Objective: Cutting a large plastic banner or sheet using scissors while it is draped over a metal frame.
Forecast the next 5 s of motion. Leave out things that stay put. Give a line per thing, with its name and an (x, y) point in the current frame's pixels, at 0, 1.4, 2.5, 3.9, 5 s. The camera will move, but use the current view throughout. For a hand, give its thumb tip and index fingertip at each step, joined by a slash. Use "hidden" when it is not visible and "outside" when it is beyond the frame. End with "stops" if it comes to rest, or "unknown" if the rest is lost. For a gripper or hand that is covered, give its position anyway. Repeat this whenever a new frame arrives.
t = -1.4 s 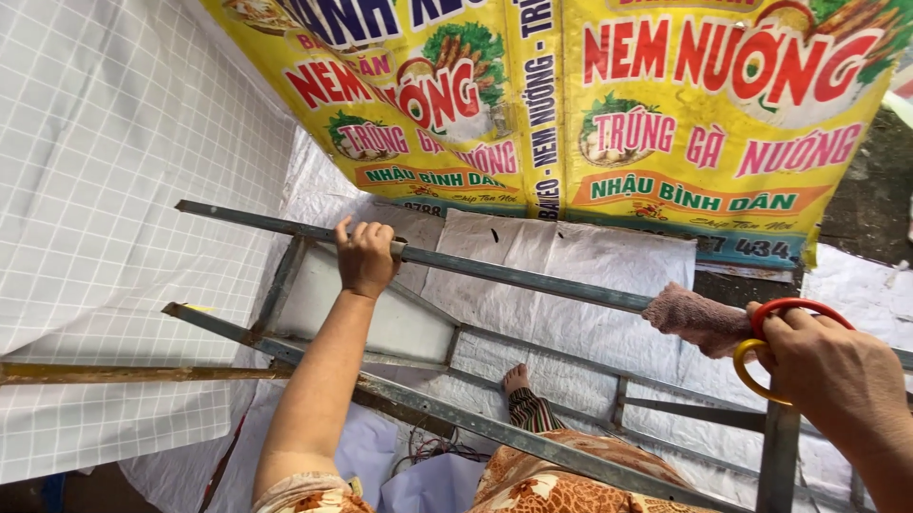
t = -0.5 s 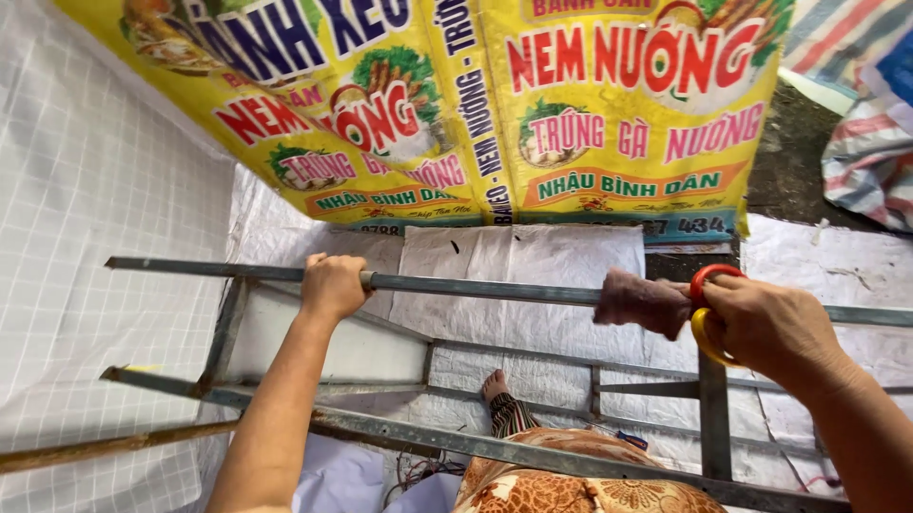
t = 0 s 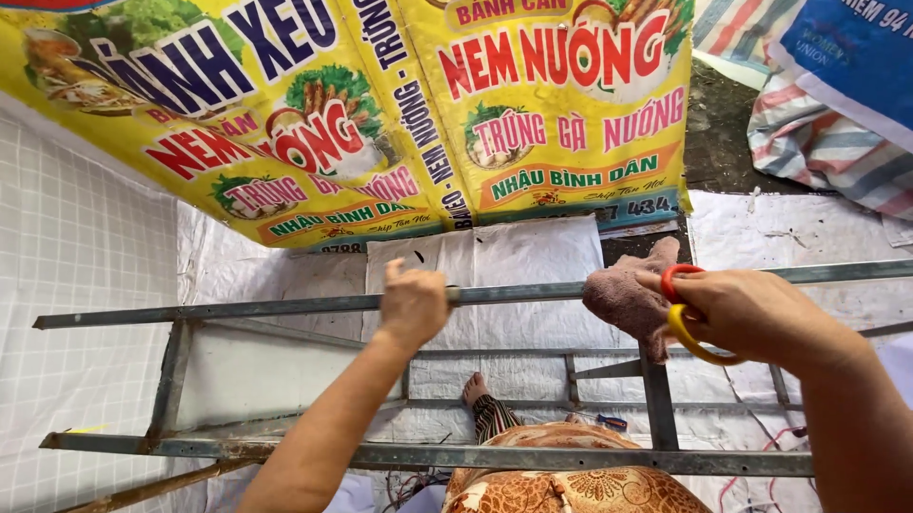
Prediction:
scissors with red and yellow handles: (692, 313) (695, 441) (681, 424) (728, 257) (811, 265)
brownish-pink cloth rag: (631, 295) (647, 384) (637, 379) (645, 395) (645, 395)
small piece of sandpaper: (451, 296) (573, 289) (585, 292) (550, 294) (550, 296)
left hand: (445, 283)/(437, 300) (572, 290)/(555, 288) (589, 326)/(571, 316) (541, 281)/(531, 296) (548, 303)/(532, 296)
right hand: (683, 319)/(678, 308) (680, 444)/(680, 442) (648, 431)/(628, 393) (867, 278)/(741, 218) outside/(859, 216)

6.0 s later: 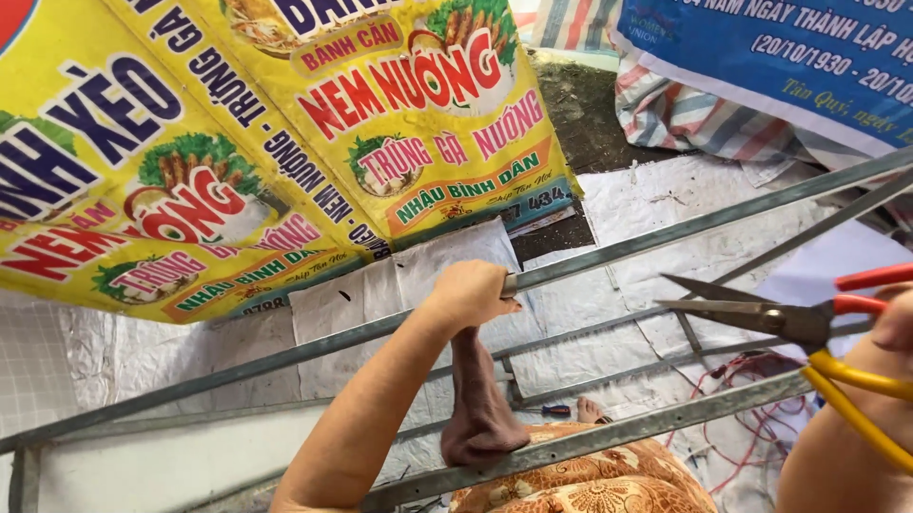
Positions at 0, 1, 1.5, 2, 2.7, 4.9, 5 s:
scissors with red and yellow handles: (816, 328) (705, 287) (608, 365) (593, 373) (590, 363) hidden hidden
small piece of sandpaper: (509, 285) (557, 271) (484, 282) (485, 282) (486, 281) (533, 283) (530, 282)
left hand: (522, 315)/(497, 295) (537, 272)/(538, 285) (512, 287)/(481, 302) (512, 287)/(485, 304) (511, 287)/(480, 302) (539, 301)/(531, 278) (541, 303)/(527, 285)
right hand: (893, 301)/(881, 304) (801, 280)/(725, 216) (669, 485)/(601, 398) (644, 498)/(583, 412) (628, 469)/(573, 397) unknown

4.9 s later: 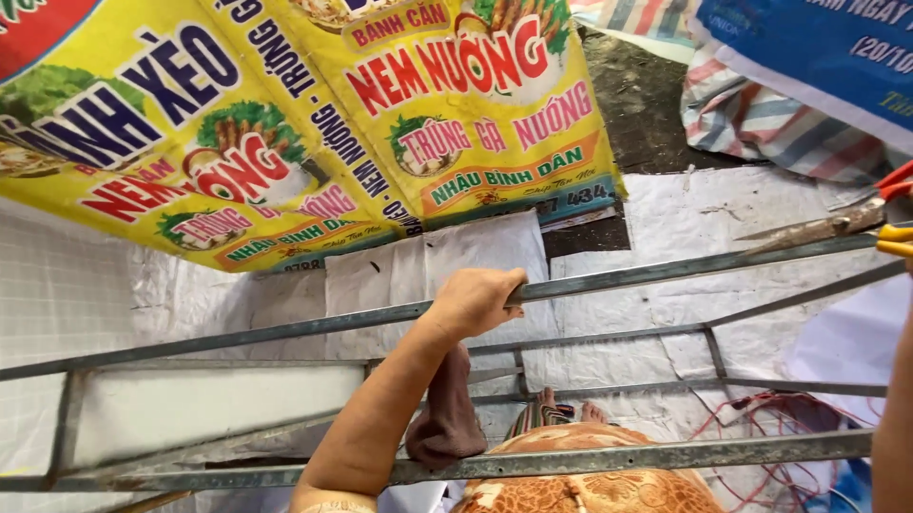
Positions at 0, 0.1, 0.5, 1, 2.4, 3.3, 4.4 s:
small piece of sandpaper: (514, 295) (512, 293) (520, 295) (507, 294) (683, 266) (663, 278) (655, 276)
left hand: (518, 313)/(512, 290) (519, 315)/(507, 296) (531, 332)/(515, 318) (514, 316)/(499, 307) (682, 274)/(670, 272) (666, 288)/(656, 277) (661, 284)/(649, 276)

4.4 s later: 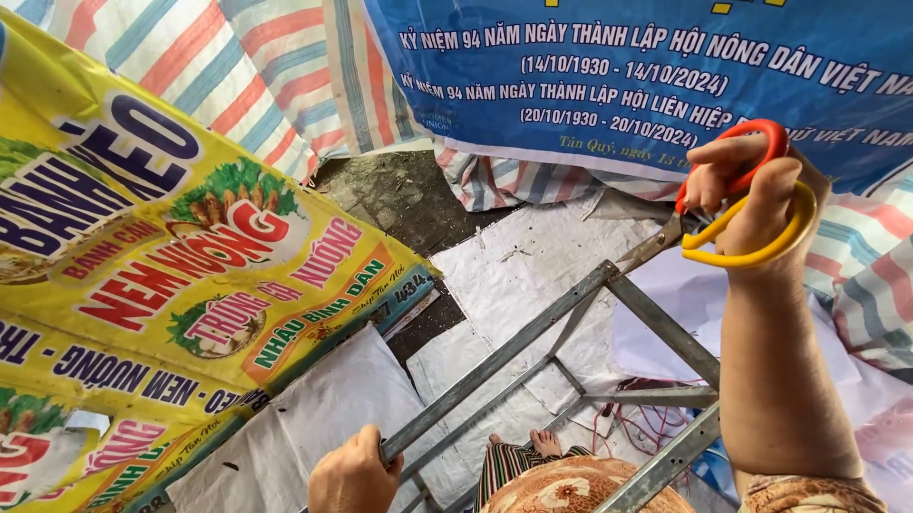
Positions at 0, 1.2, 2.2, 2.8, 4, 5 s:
scissors with red and yellow handles: (702, 218) (691, 205) (717, 205) (696, 211) (619, 278) (639, 267)
small piece of sandpaper: (384, 452) (383, 451) (386, 455) (539, 328) stops
left hand: (395, 454)/(374, 460) (396, 459)/(370, 460) (463, 438)/(442, 438) (555, 336)/(529, 335) (565, 359)/(543, 350) (566, 346)/(545, 306)
right hand: (788, 173)/(691, 164) (782, 128)/(685, 146) (805, 169)/(734, 139) (759, 182)/(687, 155) (687, 244)/(590, 239) (719, 243)/(627, 215)

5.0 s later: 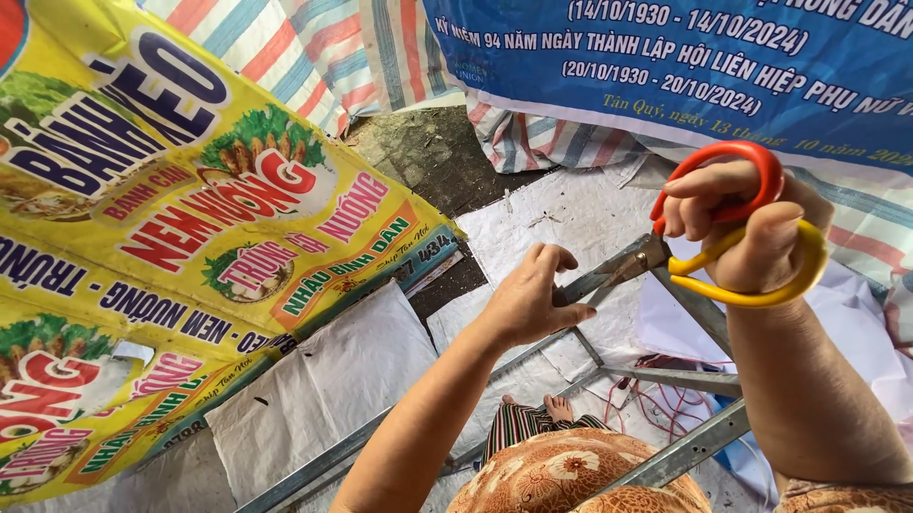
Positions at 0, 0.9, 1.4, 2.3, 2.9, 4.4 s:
scissors with red and yellow handles: (688, 242) (695, 241) (685, 245) (685, 253) (666, 267) (739, 215)
small piece of sandpaper: (559, 298) (567, 297) (562, 297) (545, 327) (555, 302) (623, 246)
left hand: (591, 319)/(573, 276) (575, 308)/(577, 287) (579, 301)/(574, 296) (555, 301)/(565, 274) (570, 328)/(551, 317) (605, 259)/(606, 263)
right hand: (791, 221)/(680, 183) (775, 228)/(675, 192) (756, 235)/(668, 199) (781, 242)/(669, 204) (744, 252)/(639, 226) (737, 192)/(708, 160)

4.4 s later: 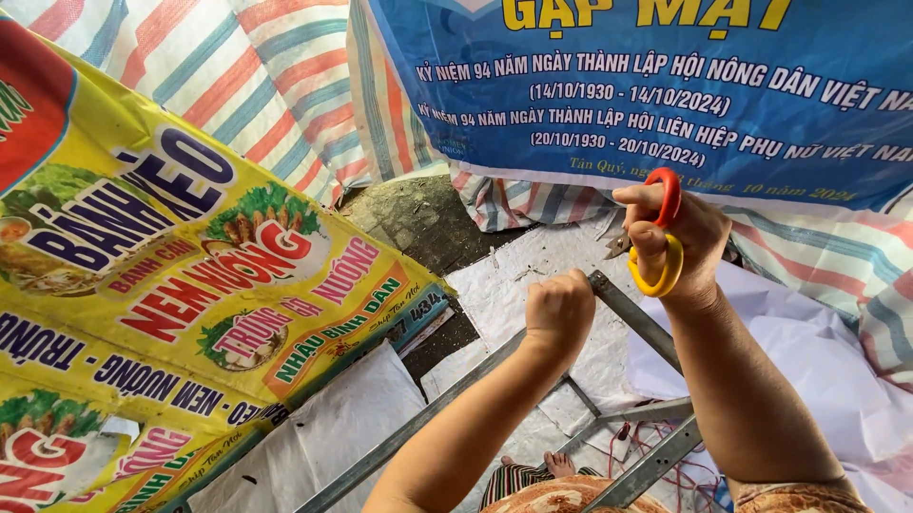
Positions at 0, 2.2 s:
scissors with red and yellow handles: (645, 239) outside
left hand: (571, 295)/(572, 299) outside

